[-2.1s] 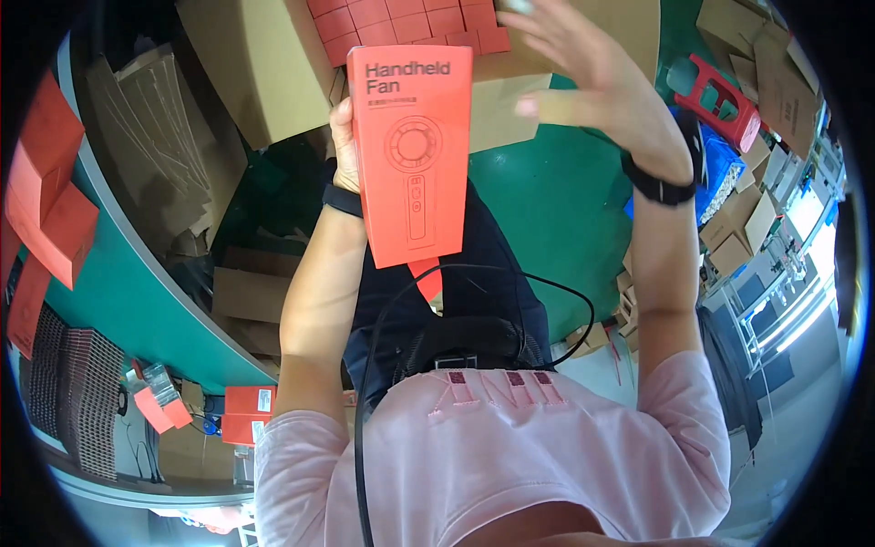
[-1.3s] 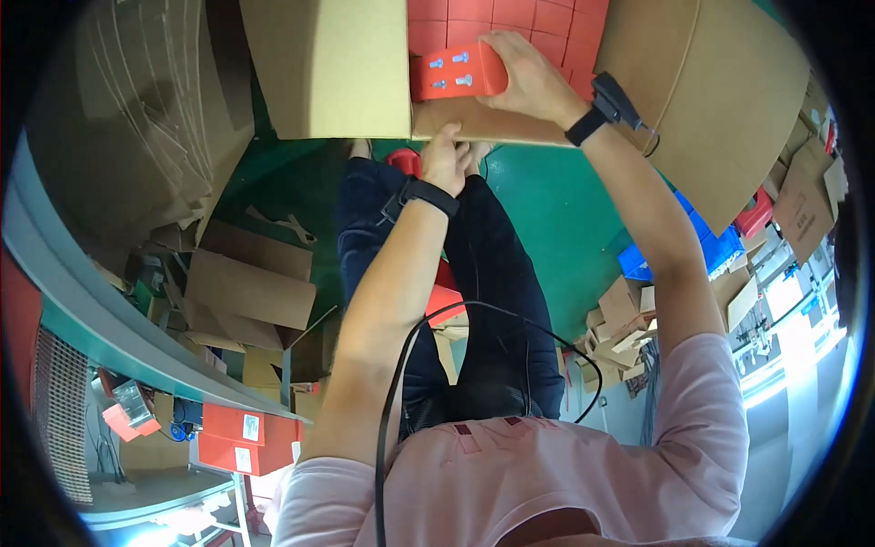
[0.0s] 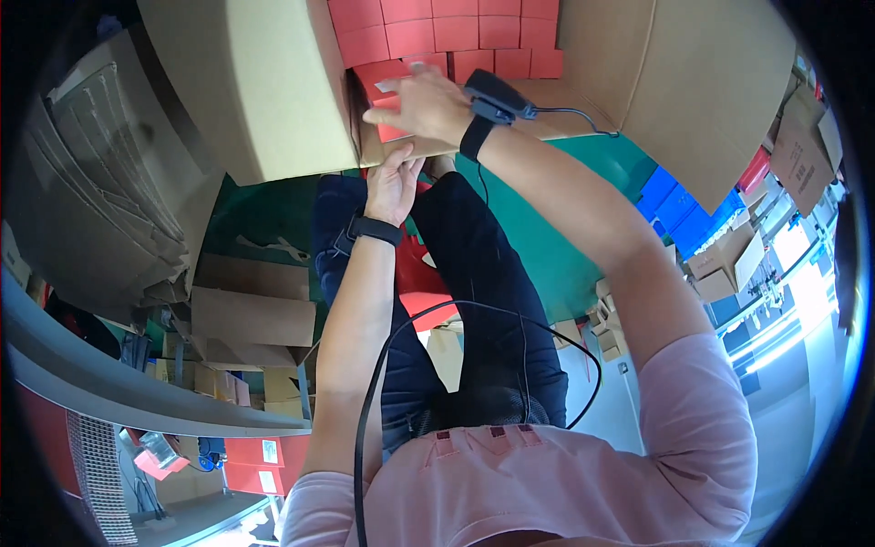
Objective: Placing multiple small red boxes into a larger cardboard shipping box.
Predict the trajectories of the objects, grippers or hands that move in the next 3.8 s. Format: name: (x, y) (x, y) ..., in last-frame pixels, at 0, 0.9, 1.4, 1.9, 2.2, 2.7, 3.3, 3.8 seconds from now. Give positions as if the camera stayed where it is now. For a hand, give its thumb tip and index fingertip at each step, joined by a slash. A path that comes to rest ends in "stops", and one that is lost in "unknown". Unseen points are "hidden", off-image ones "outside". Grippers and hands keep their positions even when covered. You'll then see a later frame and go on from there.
red handheld fan box: (387, 98) (455, 109) (405, 102) (376, 74) (394, 83) (385, 75) (390, 75) (403, 103)
left hand: (406, 147)/(400, 128) (394, 52)/(386, 69) (383, 36)/(370, 35) (289, 40)/(279, 39) (344, 36)/(347, 55) (366, 42)/(368, 56) (364, 1)/(353, 26) (341, 73)/(335, 70)
right hand: (384, 120)/(382, 83) (454, 158)/(463, 109) (405, 142)/(403, 97) (375, 120)/(379, 71) (390, 127)/(409, 106) (368, 110)/(396, 99) (384, 101)/(393, 87) (388, 108)/(405, 89)

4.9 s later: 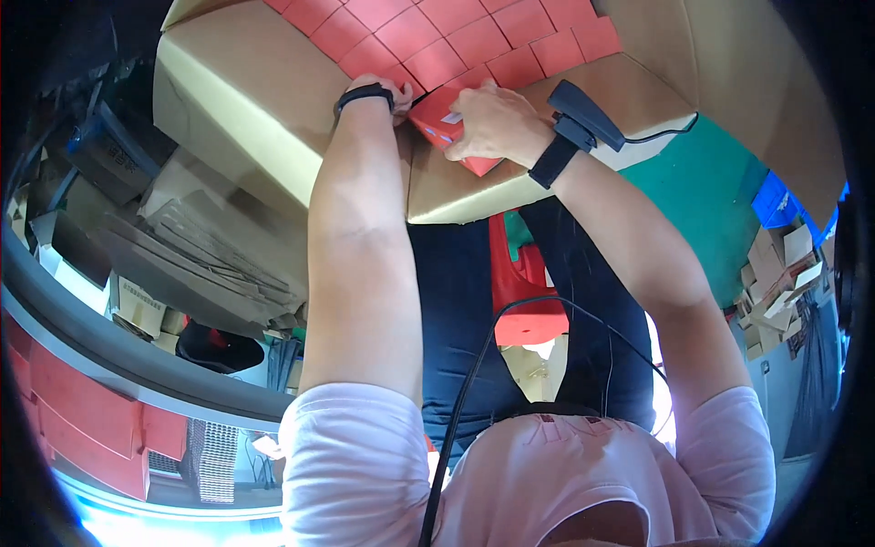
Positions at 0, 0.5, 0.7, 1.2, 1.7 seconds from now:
red handheld fan box: (450, 126) (459, 125) (446, 126) (423, 121) (438, 120)
left hand: (376, 104)/(395, 96) (407, 108)/(398, 103) (382, 93)/(394, 83) (373, 46)/(384, 48) (490, 180)/(502, 139)
right hand: (460, 150)/(465, 112) (456, 146)/(466, 105) (437, 151)/(456, 119) (417, 148)/(438, 129) (459, 124)/(472, 99)

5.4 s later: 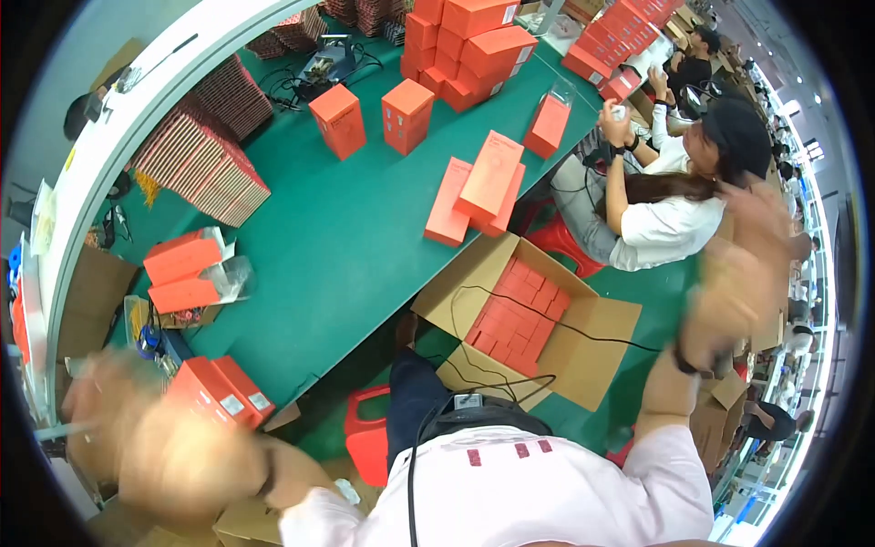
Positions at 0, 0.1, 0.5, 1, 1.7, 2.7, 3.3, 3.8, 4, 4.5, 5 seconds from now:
red handheld fan box: (448, 202) (448, 202) (430, 211) (327, 254) (296, 228) (309, 212) (311, 212) (306, 199) stops
red handheld fan box: (491, 175) (491, 175) (474, 164) (376, 232) (351, 191) (347, 175) stops
red handheld fan box: (506, 205) (506, 205) (506, 205) (506, 205) (506, 205) (404, 167) (399, 153) (399, 153) (405, 170) (393, 161) (393, 161)
red handheld fan box: (407, 115) (407, 115) (407, 115) (407, 115) (407, 115) (407, 115) (442, 106) (441, 148) (448, 161) (431, 148) (431, 148)
red handheld fan box: (338, 120) (338, 120) (338, 120) (338, 120) (338, 120) (338, 120) (338, 120) (338, 120) (338, 120) (349, 105) (487, 127)
left hand: (190, 389)/(171, 348) (355, 262)/(314, 238) (440, 249)/(405, 223) (332, 297)/(295, 285) (336, 241)/(307, 227) (327, 224)/(312, 218) (313, 224)/(281, 210) (387, 208)/(369, 134) (392, 202)/(383, 143) (346, 247)/(300, 203) (290, 204)/(298, 215)
right hand: (679, 283)/(736, 217) (566, 213)/(569, 155) (481, 188)/(453, 162) (405, 255)/(383, 234) (368, 222)/(377, 174) (419, 205)/(433, 165) (434, 104)/(469, 73) (443, 139)/(454, 143) (441, 137)/(449, 140) (355, 91)/(377, 76) (478, 129)/(516, 108)

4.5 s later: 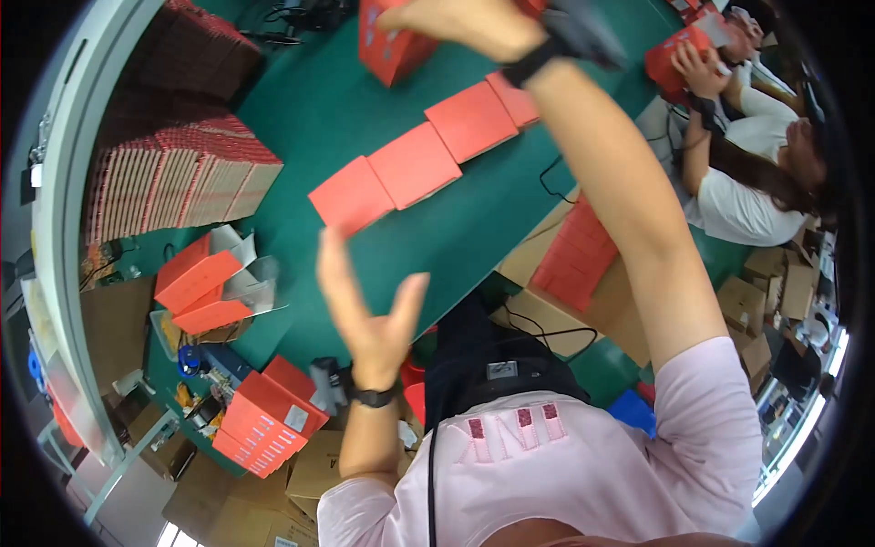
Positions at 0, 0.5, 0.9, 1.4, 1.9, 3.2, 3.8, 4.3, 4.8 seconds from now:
red handheld fan box: (350, 197) (353, 194) (347, 195) (470, 240) (638, 308) (568, 178) (585, 191) (585, 191) hidden
red handheld fan box: (413, 165) (413, 165) (413, 163) (497, 246) (638, 327) (588, 193) (603, 205) (603, 205) hidden
red handheld fan box: (470, 122) (470, 122) (466, 124) (561, 239) (656, 350) (604, 212) (619, 221) (619, 221) hidden
red handheld fan box: (514, 98) (514, 98) (521, 94) (617, 234) (671, 373) (616, 226) (634, 236) (634, 236) hidden
red handheld fan box: (394, 41) (600, 79) (571, 79) (677, 234) (692, 391) (635, 240) (647, 248) (647, 248) hidden
left hand: (422, 269)/(346, 223) (327, 201)/(339, 193) (335, 197)/(340, 194) (394, 251)/(390, 245) (593, 295)/(582, 291) (584, 188)/(576, 198) (530, 379)/(523, 370) (460, 419)/(457, 396) (363, 482)/(352, 467)
right hand: (404, 22)/outside (595, 87)/(642, 61) (587, 73)/(594, 59) (671, 253)/(660, 243) (674, 403)/(675, 400) (632, 233)/(622, 233) (649, 440)/(639, 433) unknown

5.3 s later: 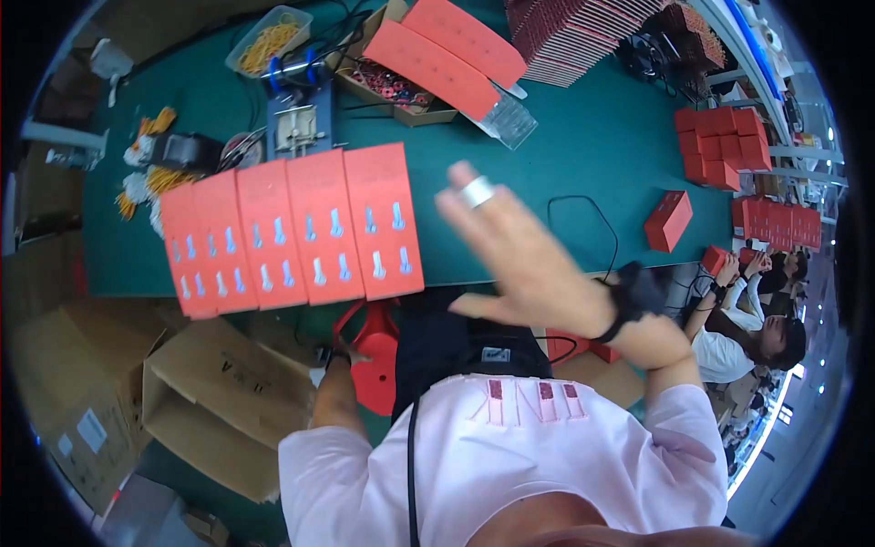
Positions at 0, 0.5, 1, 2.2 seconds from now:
red handheld fan box: (383, 220) (428, 201) (524, 169) (541, 293)
red plastic stool: (375, 360) (390, 360) (405, 365) hidden
left hand: (373, 342)/(346, 318) (378, 346)/(365, 311) (399, 341)/(380, 328) (495, 362)/(526, 315)
right hand: (468, 304)/(445, 202) (444, 261)/(396, 262) (540, 208)/(560, 148) (582, 286)/(604, 267)

